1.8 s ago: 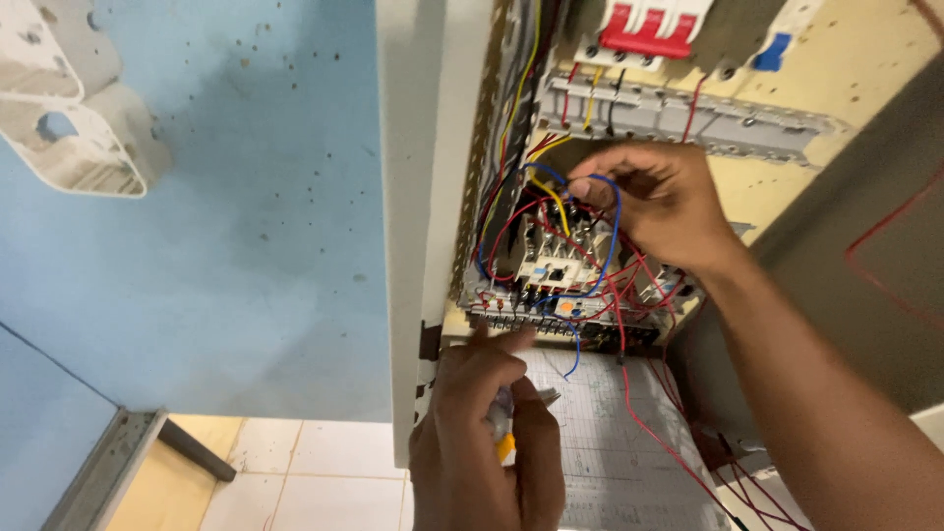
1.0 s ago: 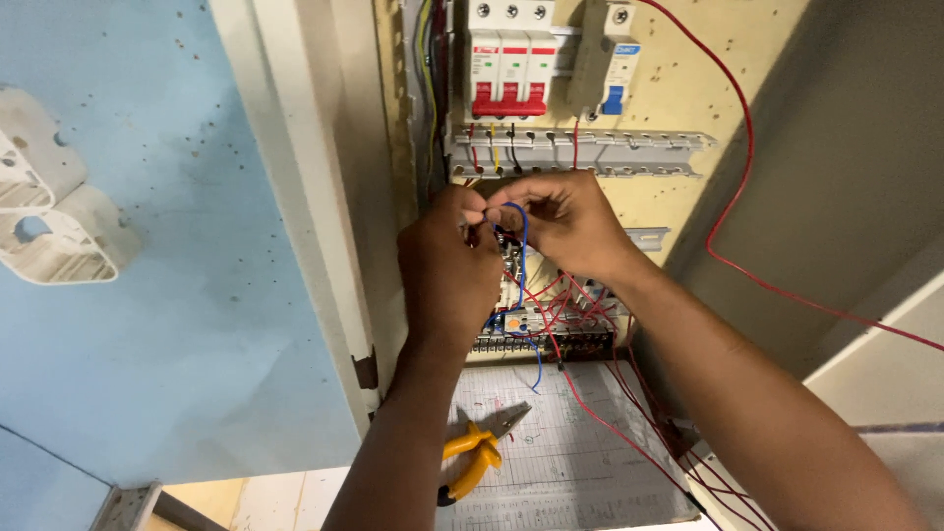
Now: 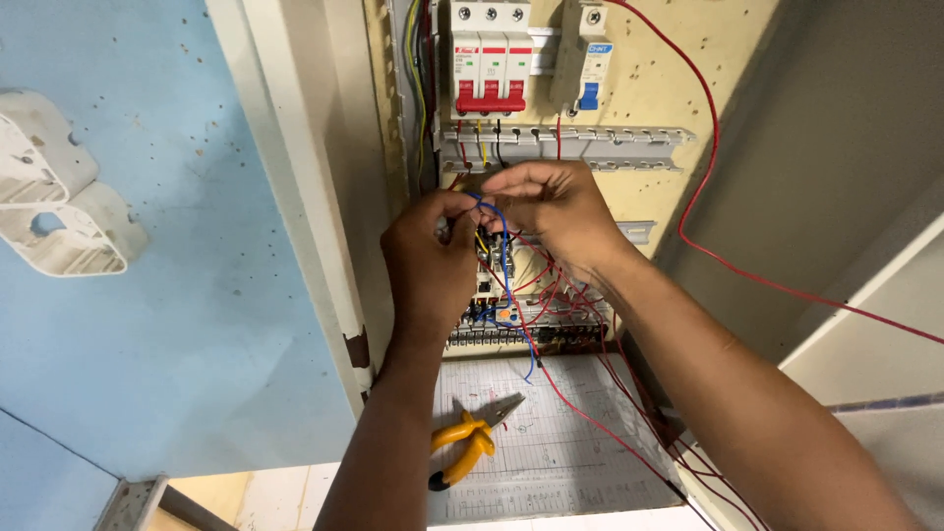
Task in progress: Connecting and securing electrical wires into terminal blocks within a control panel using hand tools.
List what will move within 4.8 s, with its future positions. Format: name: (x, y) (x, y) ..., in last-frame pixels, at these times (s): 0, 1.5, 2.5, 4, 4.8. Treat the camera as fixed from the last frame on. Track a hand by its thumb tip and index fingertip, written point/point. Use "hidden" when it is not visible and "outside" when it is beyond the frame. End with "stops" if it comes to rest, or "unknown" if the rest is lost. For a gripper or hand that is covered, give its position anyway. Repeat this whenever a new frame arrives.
blue wire: (506, 243) (504, 271) (521, 272) (522, 276) (523, 282)
clear-handled tester screwdriver: (444, 230) (427, 265) (426, 259) (455, 338) hidden
left hand: (470, 216)/(475, 205) (469, 233)/(443, 215) (449, 227)/(428, 192) (456, 235)/(472, 236) (449, 244)/(456, 237)
right hand: (496, 214)/(489, 188) (452, 211)/(434, 218) (467, 214)/(456, 228) (488, 218)/(462, 226) (470, 224)/(462, 234)

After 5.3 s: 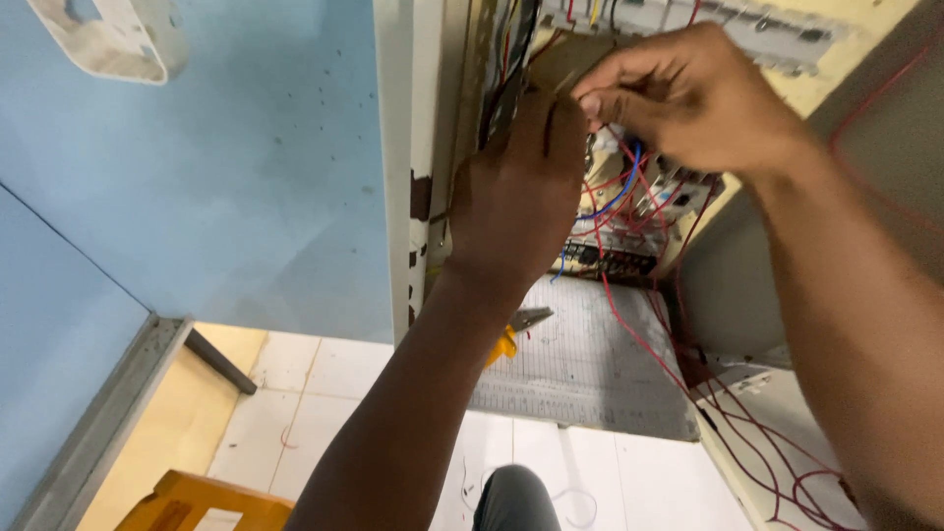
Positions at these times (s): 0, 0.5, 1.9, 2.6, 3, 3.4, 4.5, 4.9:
blue wire: (636, 165) (623, 172) (629, 147) (624, 137) (627, 137) (628, 129) (626, 128) (621, 140)
clear-handled tester screwdriver: hidden (526, 135) (531, 132) (476, 199) (477, 199) hidden hidden hidden
left hand: (577, 116)/(567, 136) (542, 112)/(567, 114) (544, 98)/(563, 107) (504, 151)/(507, 152) (508, 158)/(511, 154) (570, 137)/(588, 79) (554, 117)/(570, 87) (563, 138)/(590, 92)
right hand: (578, 104)/(575, 106) (603, 95)/(576, 101) (589, 97)/(570, 87) (585, 76)/(570, 87) (586, 76)/(565, 83) (582, 57)/(569, 59) (588, 48)/(570, 56) (576, 60)/(565, 73)

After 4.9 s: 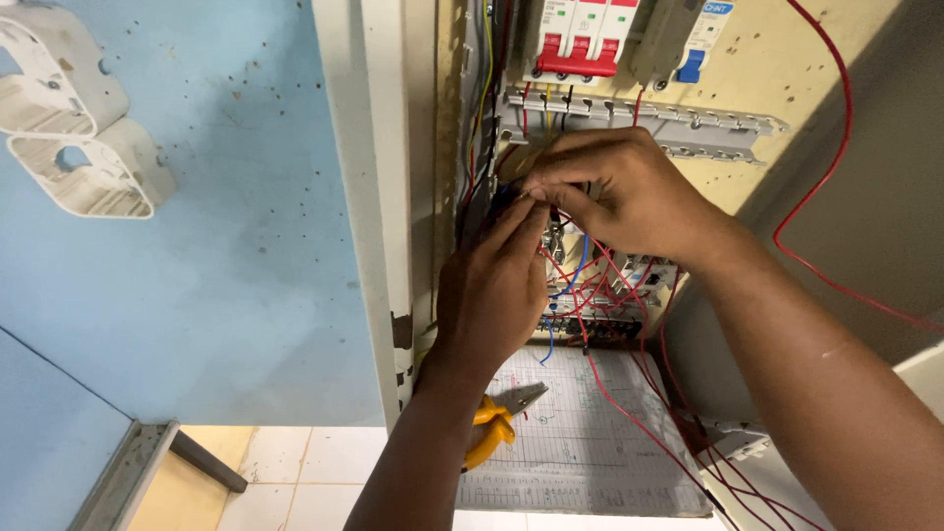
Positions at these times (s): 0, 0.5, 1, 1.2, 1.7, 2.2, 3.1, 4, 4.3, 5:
left hand: (533, 244)/(552, 204) (525, 244)/(543, 215) (519, 238)/(535, 216) (517, 234)/(530, 216) (518, 235)/(523, 210) (520, 237)/(525, 212) (521, 237)/(526, 215) (521, 236)/(526, 214) (520, 236)/(525, 213) (552, 296)/(578, 256)
right hand: (535, 187)/(527, 199) (542, 194)/(540, 204) (539, 201)/(534, 213) (547, 201)/(539, 210) (551, 200)/(534, 208) (549, 196)/(535, 205) (546, 197)/(542, 212) (547, 202)/(541, 214) (545, 203)/(538, 213) (547, 200)/(530, 211)

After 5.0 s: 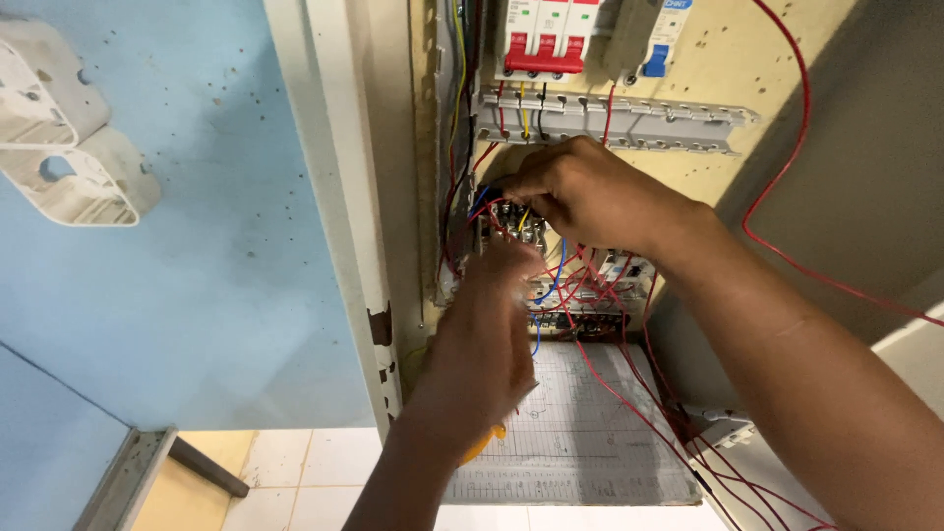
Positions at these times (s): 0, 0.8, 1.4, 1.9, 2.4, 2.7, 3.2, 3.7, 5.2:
clear-handled tester screwdriver: (480, 277) (473, 290) (490, 255) (477, 250) (478, 247) (471, 246) (472, 248) (480, 269) (513, 278)
left hand: (524, 291)/(547, 252) (498, 308)/(466, 314) (508, 261)/(480, 257) (493, 257)/(461, 257) (483, 262)/(460, 267) (476, 258)/(454, 267) (480, 247)/(471, 249) (489, 284)/(476, 294) (549, 323)/(541, 315)
right hand: (522, 198)/(506, 209) (547, 201)/(488, 204) (530, 203)/(491, 209) (530, 203)/(512, 215) (530, 202)/(512, 216) (531, 200)/(510, 212) (525, 202)/(513, 212) (523, 199)/(508, 208) (540, 203)/(516, 212)

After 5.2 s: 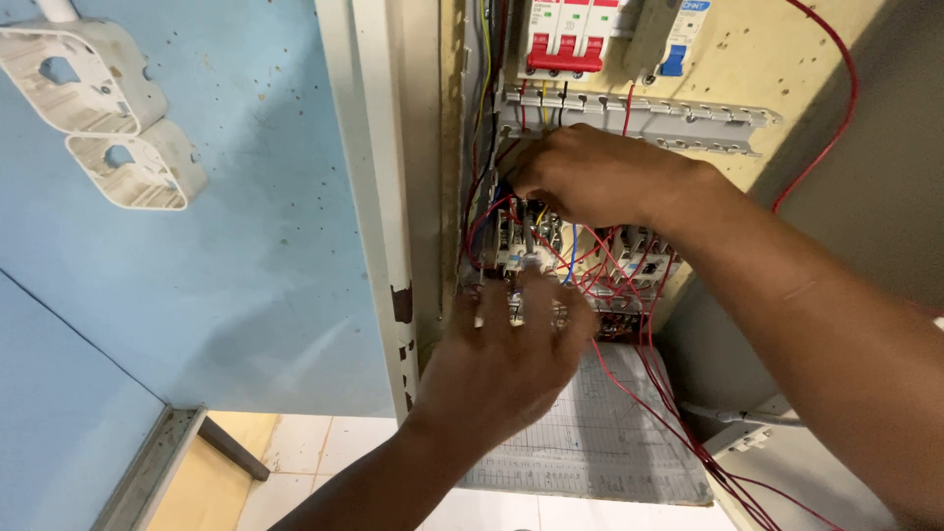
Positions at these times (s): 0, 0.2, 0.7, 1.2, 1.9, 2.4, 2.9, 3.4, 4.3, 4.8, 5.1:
clear-handled tester screwdriver: (528, 261) (534, 263) (534, 265) (533, 275) (535, 260) (536, 255) (529, 254) (527, 233) (523, 249) (523, 250) (518, 235)
left hand: (560, 304)/(553, 296) (563, 297)/(562, 315) (539, 280)/(545, 294) (598, 313)/(537, 276) (545, 292)/(547, 282) (553, 291)/(560, 325) (521, 302)/(534, 313) (531, 288)/(548, 308) (520, 302)/(513, 293) (534, 272)/(539, 279) (513, 290)/(514, 252)
right hand: (558, 197)/(535, 205) (543, 193)/(536, 206) (534, 189)/(518, 199) (540, 194)/(525, 205) (546, 190)/(518, 201) (541, 191)/(522, 204) (544, 188)/(522, 203) (544, 190)/(519, 202) (545, 196)/(526, 207) (545, 192)/(520, 205) (551, 201)/(525, 213)

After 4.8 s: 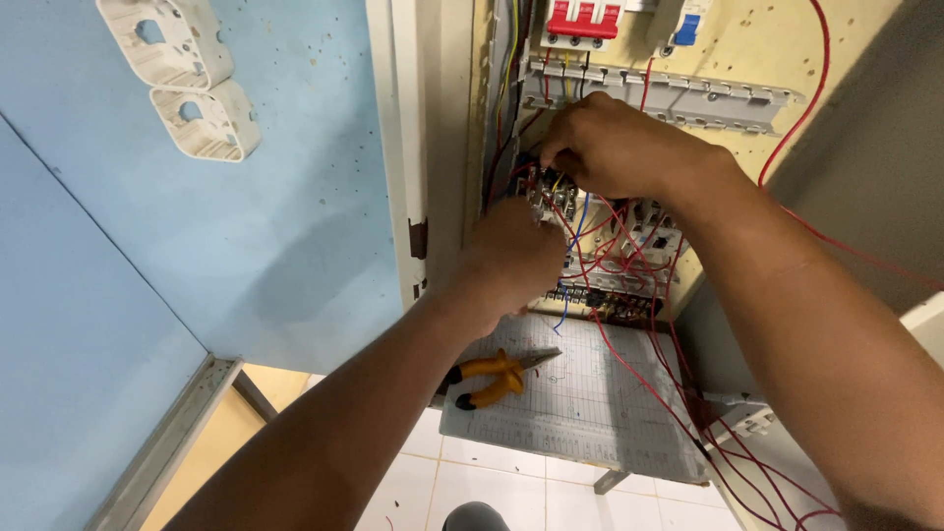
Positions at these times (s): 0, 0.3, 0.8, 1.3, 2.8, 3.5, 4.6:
clear-handled tester screwdriver: (537, 211) (536, 201) (536, 188) (538, 196) (546, 189) (541, 193) (398, 148)
left hand: (545, 231)/(551, 241) (526, 253)/(531, 218) (536, 233)/(540, 241) (550, 253)/(541, 246) (559, 228)/(555, 211) (536, 231)/(527, 204) (443, 170)/(390, 79)
right hand: (565, 162)/(540, 174) (569, 171)/(544, 181) (567, 164)/(537, 167) (557, 168)/(546, 174) (557, 170)/(549, 175) (558, 170)/(549, 175) (591, 149)/(581, 158)

